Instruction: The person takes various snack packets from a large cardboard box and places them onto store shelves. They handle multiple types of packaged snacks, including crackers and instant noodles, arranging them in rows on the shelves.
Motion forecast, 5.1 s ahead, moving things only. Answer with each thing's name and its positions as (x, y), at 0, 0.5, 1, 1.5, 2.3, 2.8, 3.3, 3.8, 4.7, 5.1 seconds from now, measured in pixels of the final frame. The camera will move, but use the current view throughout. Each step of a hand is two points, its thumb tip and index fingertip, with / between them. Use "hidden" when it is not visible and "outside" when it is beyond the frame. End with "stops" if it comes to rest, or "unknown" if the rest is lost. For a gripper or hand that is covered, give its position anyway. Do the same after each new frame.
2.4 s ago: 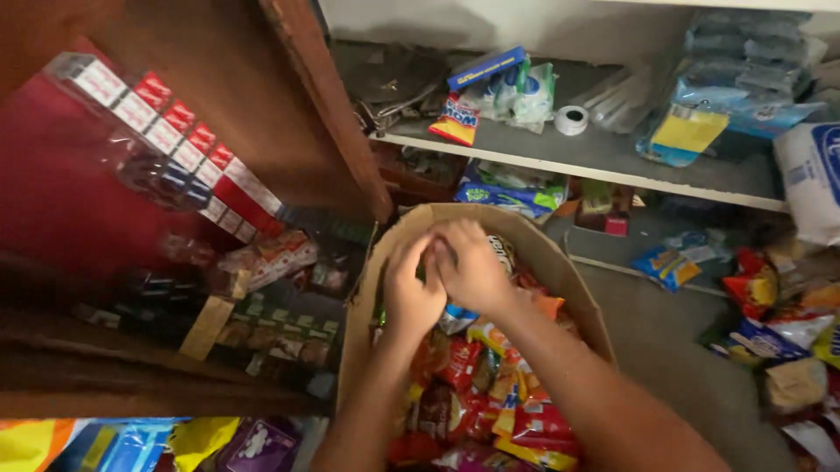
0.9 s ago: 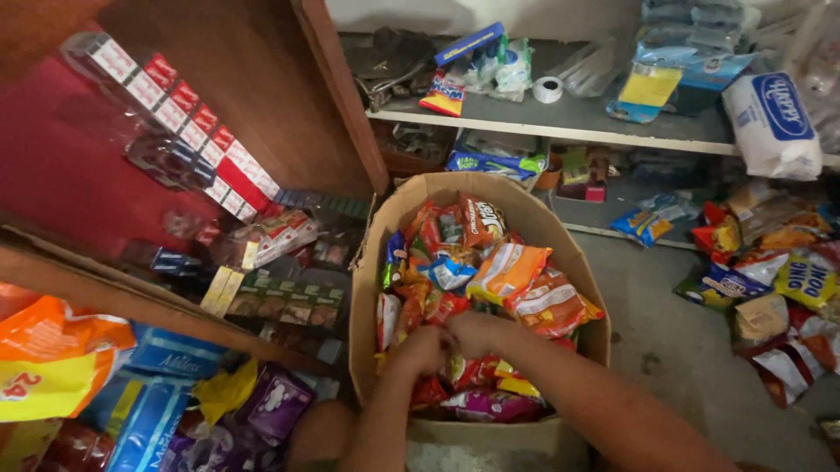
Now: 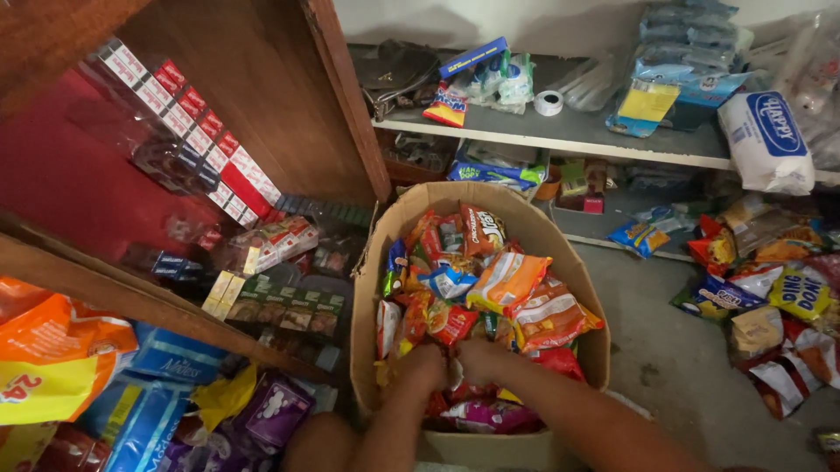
left hand: (446, 377)/(438, 366) (445, 365)/(440, 358) (453, 356)/(454, 351) (450, 346)/(441, 318) (444, 341)/(434, 316) (456, 348)/(451, 345) (465, 338)/(463, 326) (459, 343)/(455, 320) (434, 330)/(429, 327) (431, 323)/(426, 322)
right hand: (464, 385)/(464, 362) (463, 369)/(461, 355) (465, 359)/(466, 351) (457, 338)/(450, 341) (496, 363)/(492, 352) (489, 350)/(488, 347) (468, 320)/(466, 319) (471, 315)/(465, 307) (447, 319)/(437, 316) (445, 336)/(432, 315)

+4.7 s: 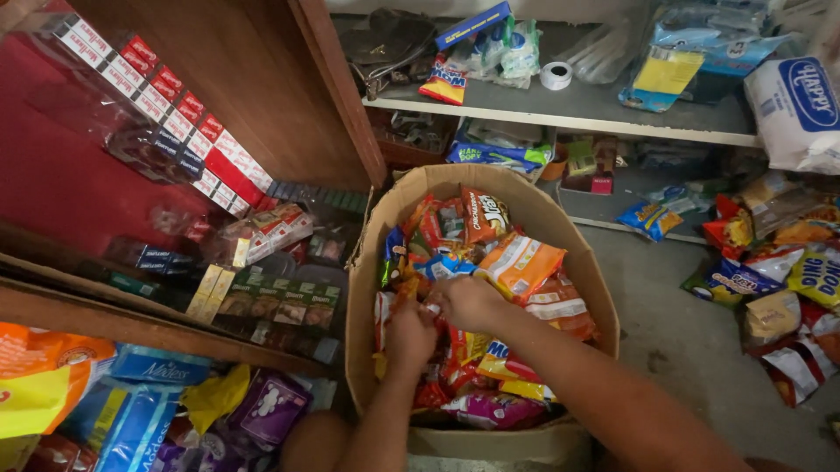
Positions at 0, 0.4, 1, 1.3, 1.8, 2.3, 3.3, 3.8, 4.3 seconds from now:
purple snack packet: (495, 410) (495, 410) (495, 410) (495, 410) (495, 410) (495, 410) (486, 388) (473, 408) (473, 408)
left hand: (431, 315)/(425, 312) (426, 309)/(421, 308) (412, 299)/(407, 294) (404, 299)/(407, 294) (417, 311)/(411, 304) (418, 318)/(403, 298) (428, 365)/(425, 354) (436, 363)/(437, 359) (440, 349)/(440, 345)
right hand: (443, 304)/(432, 301) (441, 321)/(427, 301) (454, 300)/(441, 297) (454, 287)/(444, 283) (447, 300)/(440, 274) (455, 303)/(448, 277) (451, 360)/(442, 353) (468, 385)/(467, 368) (469, 376)/(468, 365)

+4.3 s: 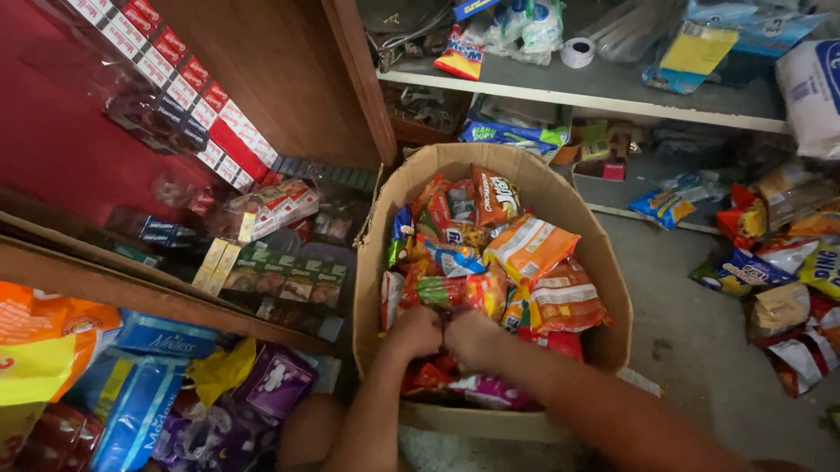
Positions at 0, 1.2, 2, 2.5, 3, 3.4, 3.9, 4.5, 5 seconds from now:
red chicken noodle packet: hidden (430, 279) (455, 284) (462, 284) (454, 308) (447, 262) (463, 260) (531, 211) outside
left hand: (438, 333)/(437, 329) (422, 264)/(433, 261) (424, 267)/(425, 265) (435, 275)/(435, 276) (436, 274)/(440, 276) (423, 271)/(427, 271) (433, 264)/(432, 260) (499, 216)/(503, 207) outside
right hand: (466, 362)/(465, 350) (454, 251)/(452, 269) (467, 284)/(482, 272) (477, 288)/(492, 279) (449, 299)/(447, 261) (464, 251)/(475, 261) (479, 253)/(493, 225) (567, 192)/(573, 182) outside

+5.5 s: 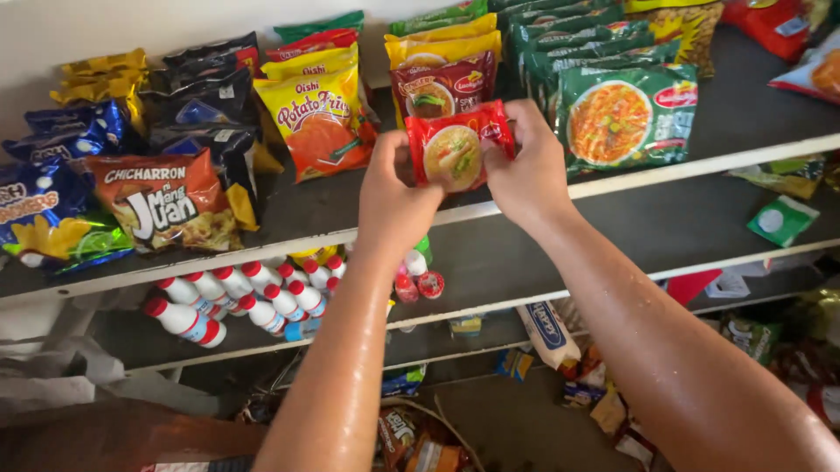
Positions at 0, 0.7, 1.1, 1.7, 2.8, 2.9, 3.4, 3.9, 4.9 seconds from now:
red chicken noodle packet: (459, 148) (453, 113) (454, 116) (446, 112) hidden hidden hidden hidden hidden
brown Mang Juan chicharron bag: (413, 428) (413, 428) (413, 428) (413, 428) (413, 428) (413, 428) (413, 428) (413, 428) (399, 388)
left hand: (432, 170)/(412, 145) (425, 135)/(408, 128) (423, 136)/(409, 130) (431, 148)/(417, 145) (392, 454)/(372, 438) outside outside (366, 428)/(358, 412) (367, 396)/(356, 382)
right hand: (484, 142)/(492, 116) (483, 100)/(485, 94) (482, 107)/(498, 93) (463, 142)/(491, 86) (391, 454)/(387, 423) outside/(384, 451) outside (364, 431)/(356, 418) (410, 387)/(410, 378)

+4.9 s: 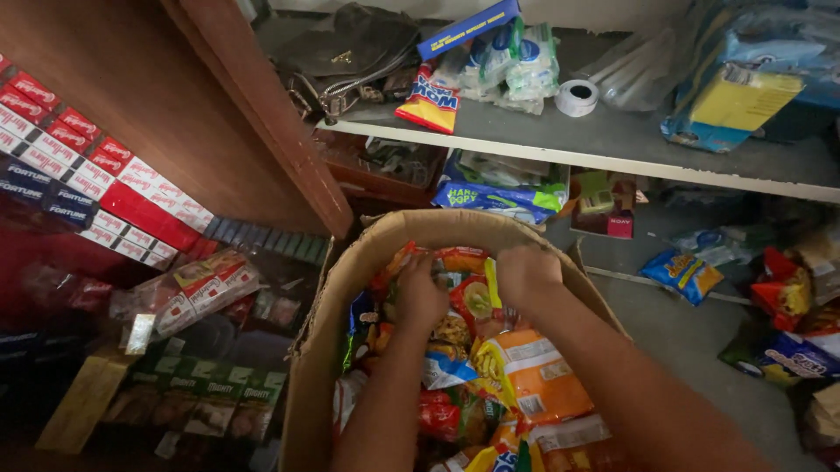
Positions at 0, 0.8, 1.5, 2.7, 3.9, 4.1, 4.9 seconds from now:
dark red pancit canton packet: (459, 269) (449, 268) (438, 374) outside outside outside hidden
brown Mang Juan chicharron bag: (505, 286) (489, 391) (489, 391) (489, 391) (489, 391) (489, 391) hidden
left hand: (440, 277)/(432, 253) (435, 260)/(436, 260) (416, 374)/(421, 356) (365, 455)/(371, 446) outside/(395, 463) outside/(402, 449) unknown
right hand: (514, 293)/(518, 282) (473, 264)/(471, 259) (466, 427)/(459, 405) (481, 453)/(476, 441) (485, 468)/outside outside unknown

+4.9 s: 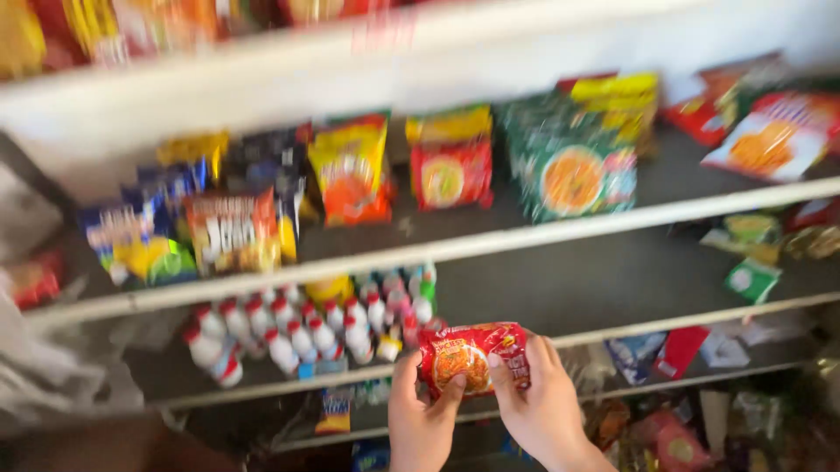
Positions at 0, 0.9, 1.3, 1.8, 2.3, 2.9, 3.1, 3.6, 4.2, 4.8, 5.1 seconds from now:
dark red pancit canton packet: (472, 361) outside outside outside outside outside outside outside outside hidden hidden
left hand: (461, 374)/(438, 347) outside outside outside outside outside outside outside outside (375, 214)/(355, 178) (359, 351)/(340, 331)
right hand: (495, 359)/(509, 339) outside outside outside outside outside outside outside outside (388, 178)/(400, 161) (363, 330)/(369, 311)

